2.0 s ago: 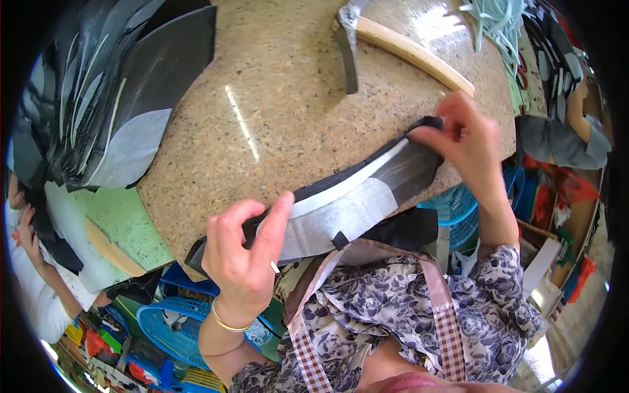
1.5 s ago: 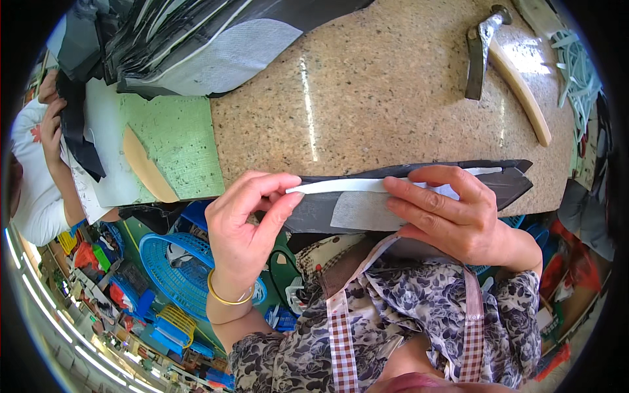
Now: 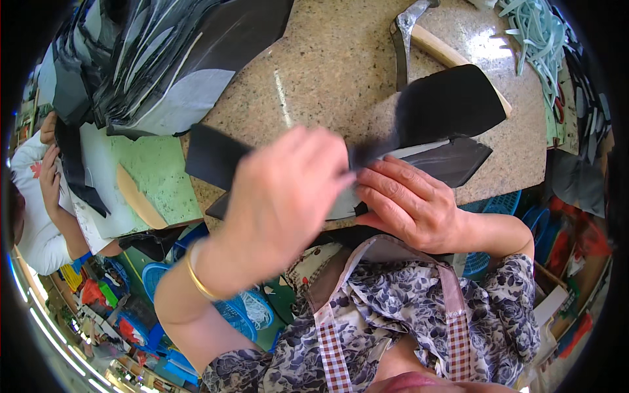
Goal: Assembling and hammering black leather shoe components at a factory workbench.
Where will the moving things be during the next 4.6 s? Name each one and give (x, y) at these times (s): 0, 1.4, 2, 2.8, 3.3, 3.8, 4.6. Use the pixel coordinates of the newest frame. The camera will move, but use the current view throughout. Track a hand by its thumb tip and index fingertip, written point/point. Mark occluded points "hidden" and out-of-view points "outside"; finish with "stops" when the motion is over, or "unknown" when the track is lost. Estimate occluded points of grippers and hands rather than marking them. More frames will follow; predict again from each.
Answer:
black leather shoe upper: (378, 172) (372, 180) (332, 180) (357, 191) (345, 185) (327, 187) (336, 196)
left hand: (337, 180)/(333, 159) (331, 215)/(325, 201) (295, 168)/(224, 95) (240, 209)/(253, 190) (334, 226)/(334, 191) (318, 227)/(335, 205) (305, 239)/(310, 221)
right hand: (368, 216)/(371, 191) (440, 201)/(459, 142) (373, 177)/(350, 156) (361, 227)/(325, 199) (379, 214)/(376, 178) (378, 218)/(352, 197) (381, 230)/(360, 218)

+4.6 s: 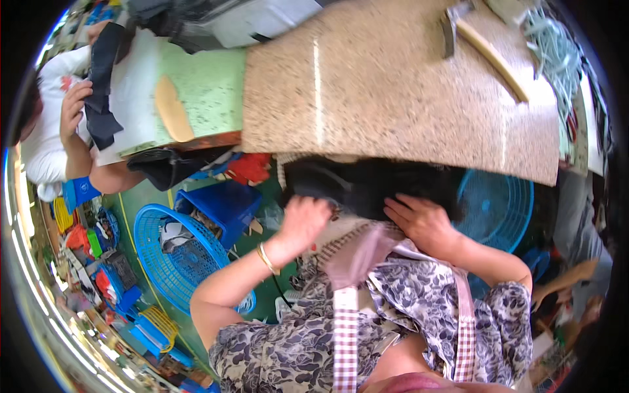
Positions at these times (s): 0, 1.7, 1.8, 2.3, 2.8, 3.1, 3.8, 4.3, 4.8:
wooden-handled hammer: (474, 41) (477, 58) (523, 70) (513, 166) (516, 154) (512, 167) (477, 186) (464, 198) (443, 192)
black leather shoe upper: (364, 189) (462, 219) stops
black leather shoe upper: (260, 18) (390, 169) (409, 156) (420, 163) (420, 167) (410, 170) (403, 182) (391, 187) (383, 198)
left hand: (326, 225)/(334, 208) (446, 153)/(462, 140) (440, 133)/(461, 119) (443, 148)/(456, 135) (435, 151)/(440, 142) (427, 164)/(431, 154) (382, 174)/(398, 152) (358, 179)/(377, 150) (328, 179)/(341, 163)
right hand: (407, 227)/(390, 210) (480, 71)/(473, 28) (503, 73)/(502, 33) (499, 171)/(494, 134) (496, 159)/(489, 122) (489, 167)/(482, 128) (460, 187)/(455, 144) (439, 202)/(434, 154) (420, 195)/(405, 156)

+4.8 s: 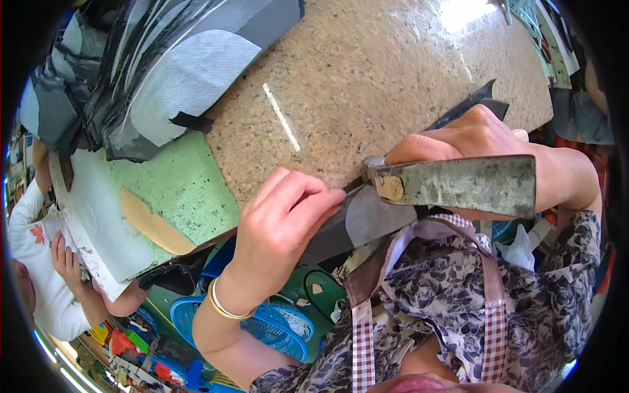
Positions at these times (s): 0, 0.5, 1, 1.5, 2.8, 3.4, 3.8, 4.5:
wooden-handled hammer: (447, 182) (464, 158) (447, 184) (441, 153) (450, 11) stops
black leather shoe upper: (388, 211) (415, 179) (399, 160) (421, 186) (367, 174) (389, 180) (402, 167) (355, 197)
pale reinforcement strip: hidden hidden hidden hidden (390, 204) (382, 156) (399, 152) (355, 178)
left hand: (326, 213)/(332, 193) (344, 194)/(347, 175) (336, 200)/(340, 181) (364, 225)/(349, 196) (349, 226)/(357, 198) (328, 187)/(332, 167) (329, 194)/(369, 164) (299, 217)/(277, 190)
right hand: (426, 197)/(396, 164) (434, 176)/(413, 145) (407, 198)/(392, 161) (431, 161)/(391, 132) (452, 187)/(436, 157) (429, 137)/(427, 126) (463, 121)/(465, 109) (417, 207)/(392, 184)

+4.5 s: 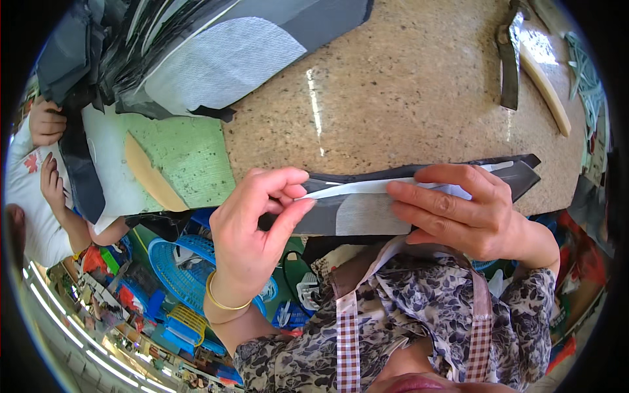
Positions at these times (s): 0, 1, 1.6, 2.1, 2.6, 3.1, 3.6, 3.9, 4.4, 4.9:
black leather shoe upper: (374, 208) (398, 254) (418, 182) (403, 190) (404, 193) (396, 185) (362, 191) (370, 194) (380, 191) (384, 188)
pale reinforcement strip: (378, 187) (402, 218) (465, 156) hidden hidden hidden (332, 172) hidden hidden hidden
left hand: (310, 204)/(297, 174) (374, 296)/(400, 331) (397, 201)/(399, 182) (405, 217)/(424, 187) (433, 223)/(429, 225) (370, 220)/(368, 207) (292, 175)/(206, 84) (274, 162)/(225, 83) (279, 186)/(303, 173) (322, 242)/(314, 166)
right hand: (424, 233)/(411, 206) (492, 248)/(513, 245) (432, 214)/(429, 185) (471, 213)/(472, 194) (522, 165)/(522, 145) (401, 268)/(409, 179) (380, 190)/(363, 159) (388, 206)/(361, 172) (380, 237)/(352, 196) (383, 236)/(358, 195)

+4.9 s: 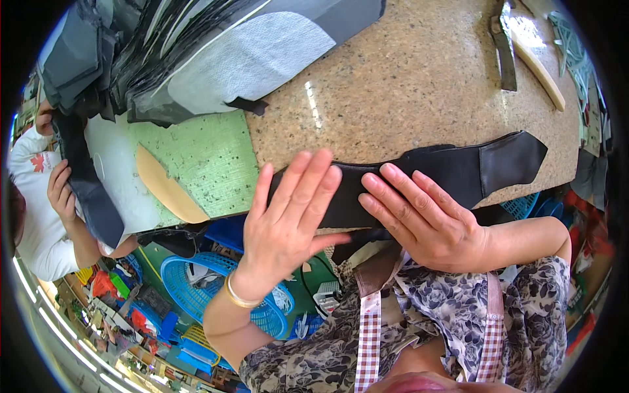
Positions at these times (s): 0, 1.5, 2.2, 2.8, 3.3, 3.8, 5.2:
wooden-handled hammer: (524, 56) (524, 56) (524, 56) (524, 56) (524, 56) (504, 48) (524, 191)
black leather shoe upper: (398, 182) (400, 188) (417, 219) (426, 228) stops
black leather shoe upper: (254, 59) (254, 59) (254, 59) (258, 87) (334, 201) (404, 194) (407, 194)
left hand: (343, 243)/(331, 167) (381, 222)/(390, 212) (343, 58)/(336, 18) (328, 88)/(307, 34) (385, 199)/(389, 153) (467, 177)/(481, 157) (452, 159)/(466, 144)
right hand: (402, 228)/(374, 191) (445, 225)/(428, 203) (426, 258)/(421, 247) outside (415, 19)/outside (498, 54)/(488, 15) (509, 199)/(510, 151)

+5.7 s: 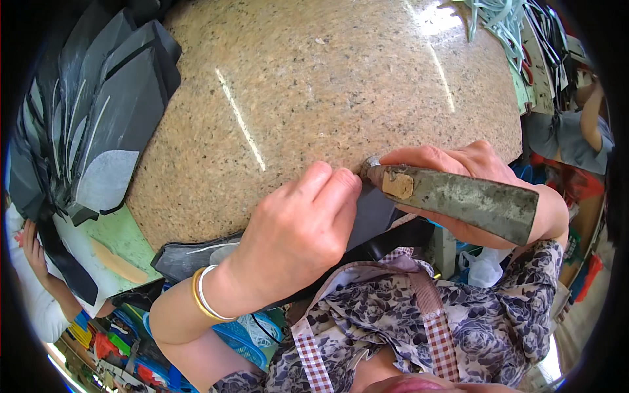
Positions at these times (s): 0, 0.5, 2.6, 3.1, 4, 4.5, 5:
wooden-handled hammer: (442, 195) (436, 195) (384, 240) (378, 248) (363, 42) (410, 46) (410, 46)
black leather shoe upper: (295, 241) (292, 248) (321, 246) (337, 229) (332, 197) (321, 225) (302, 232)
left hand: (344, 208)/(342, 194) (331, 209)/(326, 199) (295, 242)/(288, 240) (275, 255)/(275, 237) (321, 246)/(339, 218) (307, 276)/(309, 243) (279, 248)/(286, 223)
right hand: (413, 212)/(384, 175) (414, 212)/(382, 171) (347, 241)/(324, 196) (343, 235)/(317, 188) (316, 53)/(315, 19) unknown

